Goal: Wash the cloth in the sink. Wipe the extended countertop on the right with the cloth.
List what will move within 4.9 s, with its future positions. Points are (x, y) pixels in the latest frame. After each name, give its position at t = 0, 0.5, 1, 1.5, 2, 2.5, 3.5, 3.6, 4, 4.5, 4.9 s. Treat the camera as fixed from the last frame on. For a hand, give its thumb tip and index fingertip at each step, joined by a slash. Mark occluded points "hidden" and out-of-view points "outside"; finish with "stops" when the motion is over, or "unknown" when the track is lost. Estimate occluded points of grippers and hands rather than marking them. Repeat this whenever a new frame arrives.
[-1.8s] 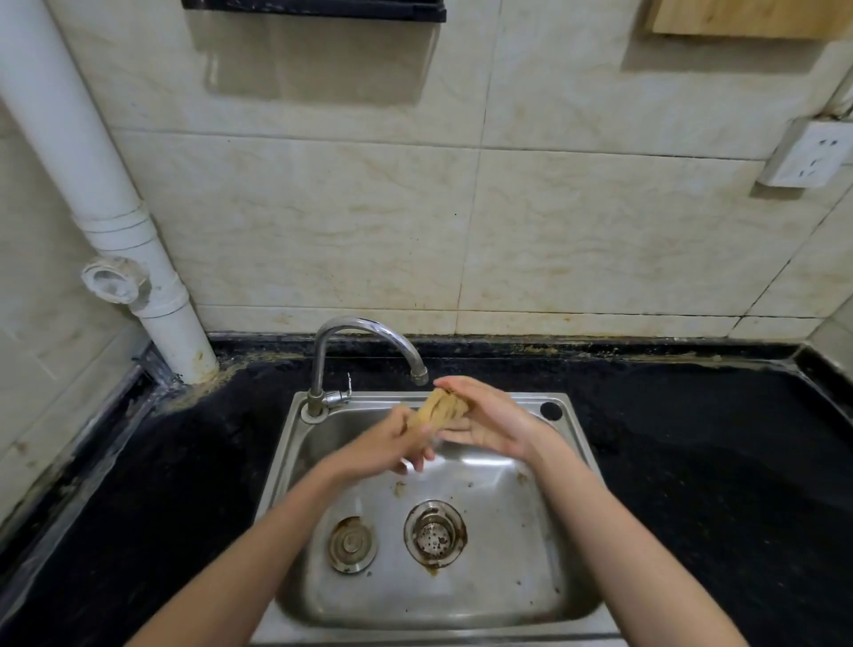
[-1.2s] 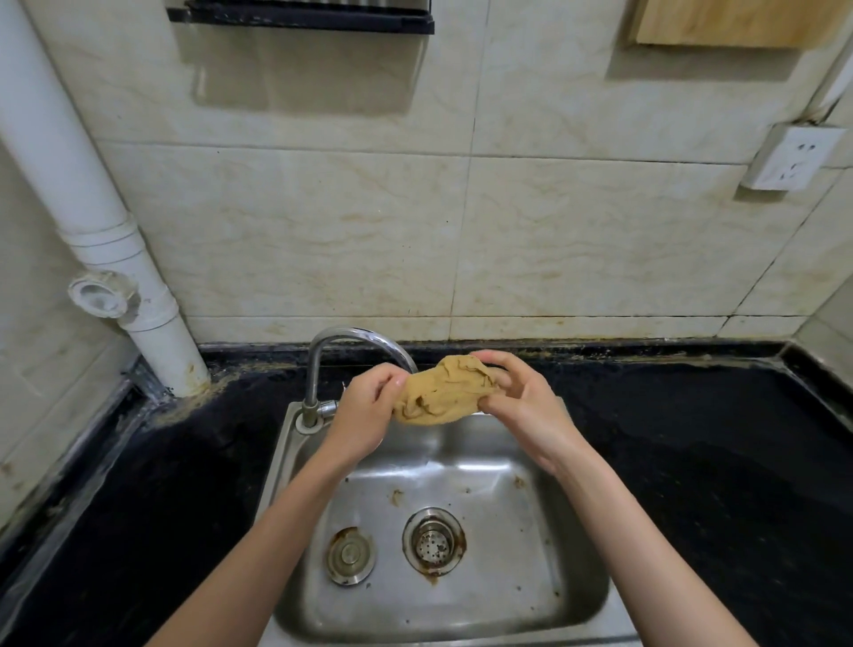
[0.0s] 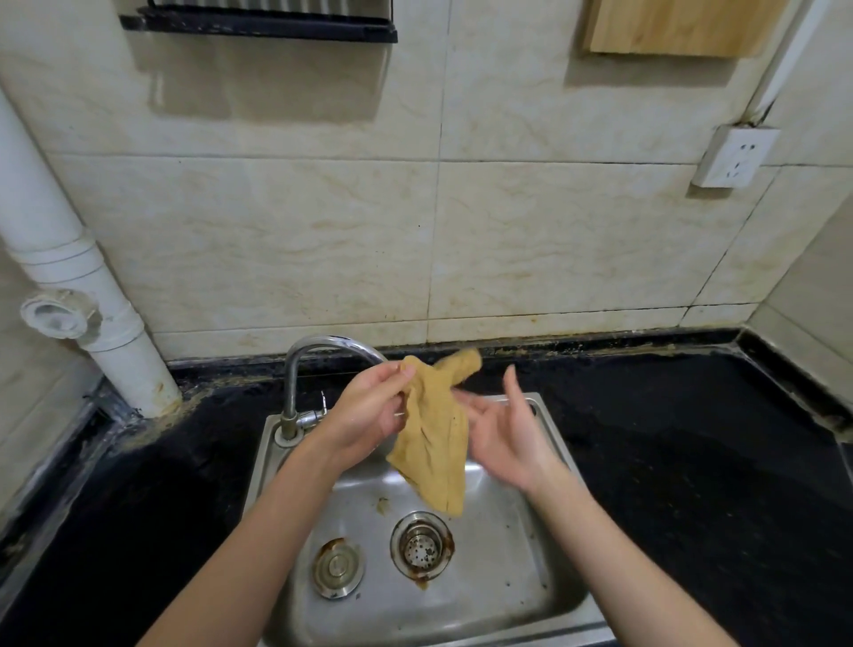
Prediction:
yellow cleaning cloth: (433, 430) (437, 452) (444, 471) (450, 436) (443, 446) (467, 460) outside outside hidden hidden hidden
left hand: (416, 373)/(432, 374) (407, 423)/(400, 406) (412, 453)/(395, 417) (401, 397)/(410, 361) (400, 387)/(414, 407) (437, 434)/(452, 430) outside outside unknown
right hand: (502, 366)/(435, 389) (455, 434)/(462, 426) (468, 454)/(464, 441) (497, 403)/(482, 372) (472, 411)/(450, 414) (489, 456)/(473, 440) outside outside unknown

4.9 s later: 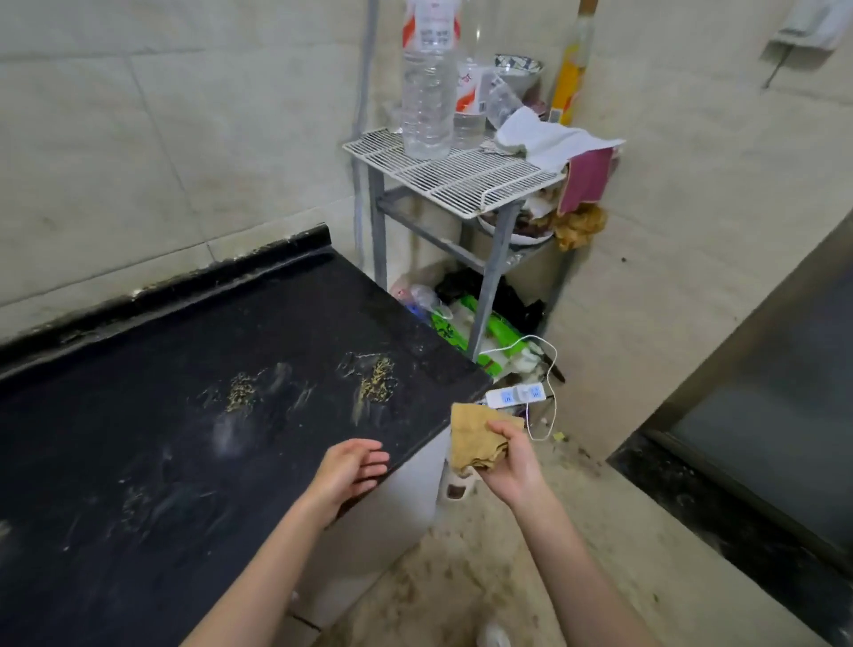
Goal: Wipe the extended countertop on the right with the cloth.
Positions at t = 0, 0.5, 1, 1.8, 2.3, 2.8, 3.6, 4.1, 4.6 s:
yellow cleaning cloth: (480, 436) (440, 373) (396, 322) (387, 317) (381, 323) (375, 329) (378, 379) (371, 384) (398, 407)
left hand: (364, 449)/(382, 448) (337, 433)/(352, 422) (323, 422)/(325, 414) (391, 416)/(357, 435) (389, 427)/(354, 434) (389, 426)/(355, 433) (391, 429)/(354, 433) (392, 432)/(353, 435) (392, 450)/(351, 442)
right hand: (484, 429)/(472, 418) (433, 392)/(430, 386) (394, 331)/(369, 329) (398, 324)/(364, 334) (387, 336)/(364, 339) (381, 343)/(358, 349) (398, 395)/(379, 408) (388, 398)/(358, 417) (421, 418)/(403, 435)

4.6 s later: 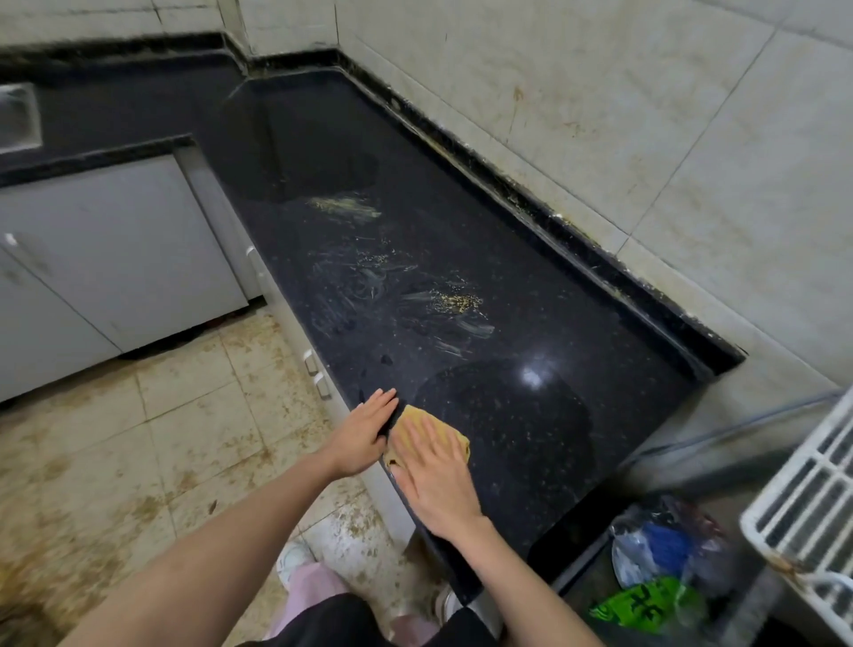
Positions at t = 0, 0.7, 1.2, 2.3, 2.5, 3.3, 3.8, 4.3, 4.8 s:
yellow cleaning cloth: (425, 439) (471, 381) (517, 491) (358, 361) (321, 303) (341, 308) (490, 372) (480, 374) (414, 364)
left hand: (380, 431)/(394, 388) (375, 427)/(389, 383) (370, 429)/(391, 386) (275, 320)/(293, 293) (269, 320)/(294, 290) (300, 320)/(311, 287) (352, 358)/(352, 317) stops
right hand: (398, 458)/(399, 449) (442, 385)/(444, 363) (486, 510)/(478, 475) (322, 370)/(336, 371) (285, 308)/(301, 292) (306, 308)/(327, 300) (463, 351)/(483, 357) (448, 361)/(466, 361) (389, 381)/(395, 371)

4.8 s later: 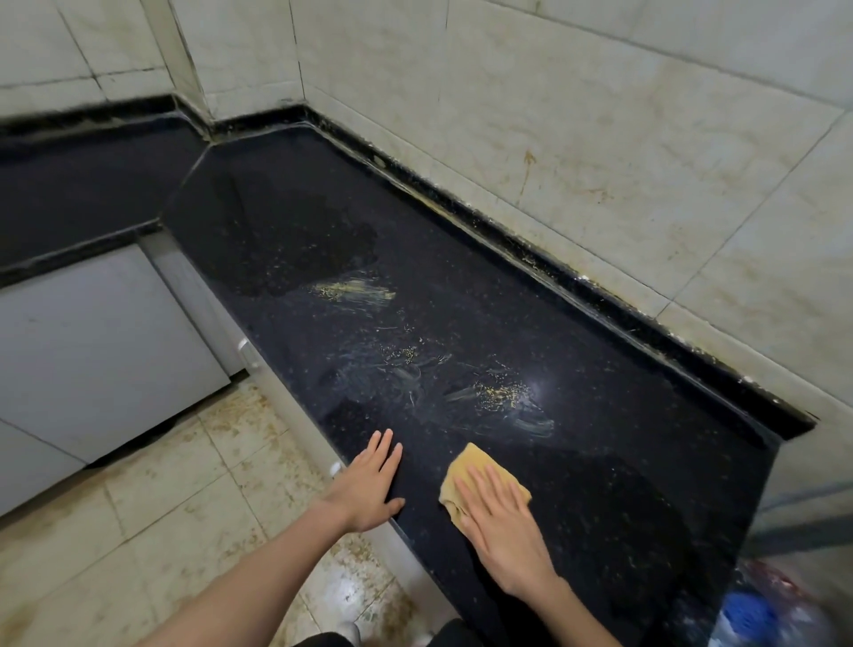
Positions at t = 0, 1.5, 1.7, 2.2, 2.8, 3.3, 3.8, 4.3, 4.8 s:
yellow cleaning cloth: (481, 486) (574, 439) (504, 428) (546, 419) (555, 424) (552, 438) (535, 430) (512, 414) (459, 380)
left hand: (406, 491)/(399, 433) (413, 492)/(398, 432) (413, 492)/(399, 431) (426, 486)/(401, 422) (436, 477)/(406, 421) (339, 394)/(334, 350) (331, 383)/(323, 344) stops
right hand: (461, 516)/(457, 493) (551, 445)/(555, 430) (479, 430)/(488, 412) (519, 418)/(530, 400) (528, 421)/(546, 405) (523, 427)/(547, 422) (505, 429)/(521, 429) (485, 421)/(497, 420) (441, 390)/(446, 389)

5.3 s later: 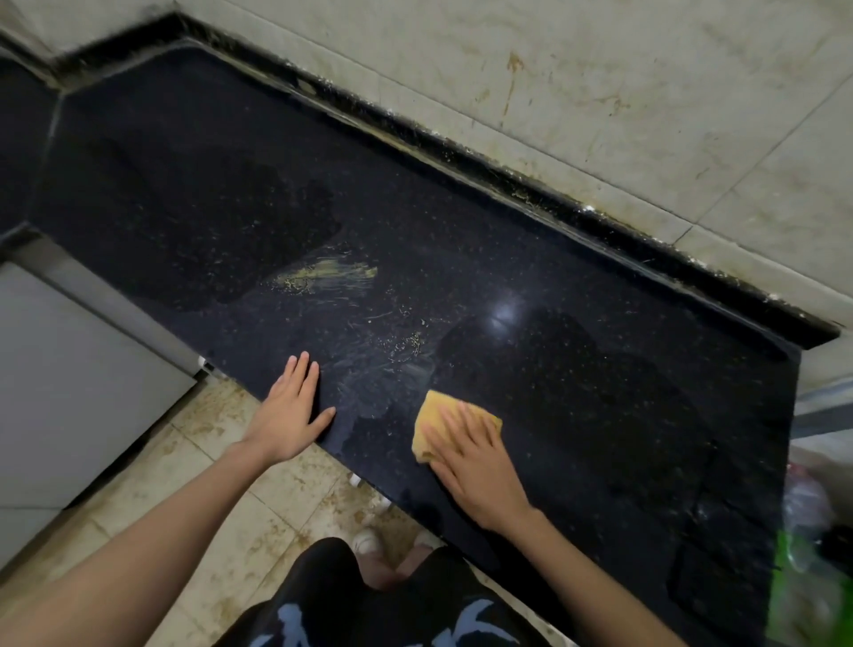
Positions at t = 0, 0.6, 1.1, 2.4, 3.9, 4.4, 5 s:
yellow cleaning cloth: (453, 427) (413, 416) (384, 422) (460, 394) (400, 330) (427, 298) (409, 299)
left hand: (334, 401)/(311, 356) (335, 401)/(309, 356) (317, 391)/(307, 352) (296, 355)/(306, 316) (292, 359)/(308, 326) stops
right hand: (434, 455)/(429, 434) (394, 449)/(388, 428) (365, 455)/(360, 433) (427, 407)/(444, 396) (370, 356)/(379, 345) (398, 310)/(409, 300) (385, 316)/(388, 310)

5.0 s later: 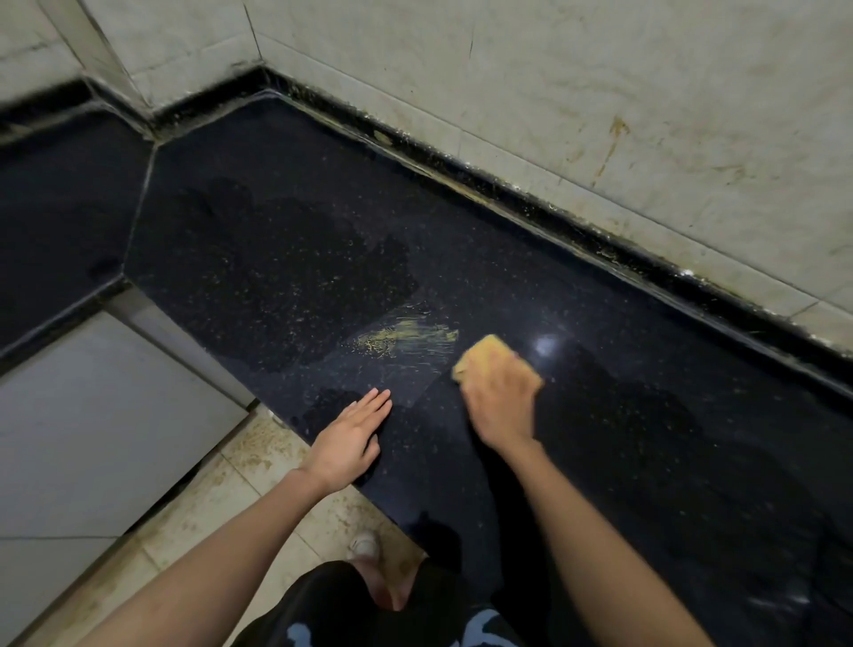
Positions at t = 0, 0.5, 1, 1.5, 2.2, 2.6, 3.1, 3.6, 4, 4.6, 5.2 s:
yellow cleaning cloth: (494, 367) (460, 439) (306, 381) (375, 406) (522, 359) (481, 344) (468, 340) (460, 338) (410, 364) (399, 369) (399, 367)
left hand: (375, 427)/(390, 391) (308, 405)/(326, 375) (276, 337)/(297, 314) (307, 353)/(329, 329) (315, 361)/(331, 333) (313, 364)/(332, 336) (312, 367)/(329, 350) (310, 368)/(329, 351) (309, 368)/(329, 351) (306, 367)/(326, 348) (277, 362)/(300, 340)
right hand: (470, 385)/(470, 375) (438, 463)/(434, 439) (283, 404)/(284, 386) (343, 425)/(353, 400) (487, 350)/(519, 331) (451, 342)/(471, 327) (440, 345)/(455, 325) (432, 343)/(448, 322) (389, 375)/(395, 354) (380, 385)/(384, 358) (374, 376)/(387, 355)

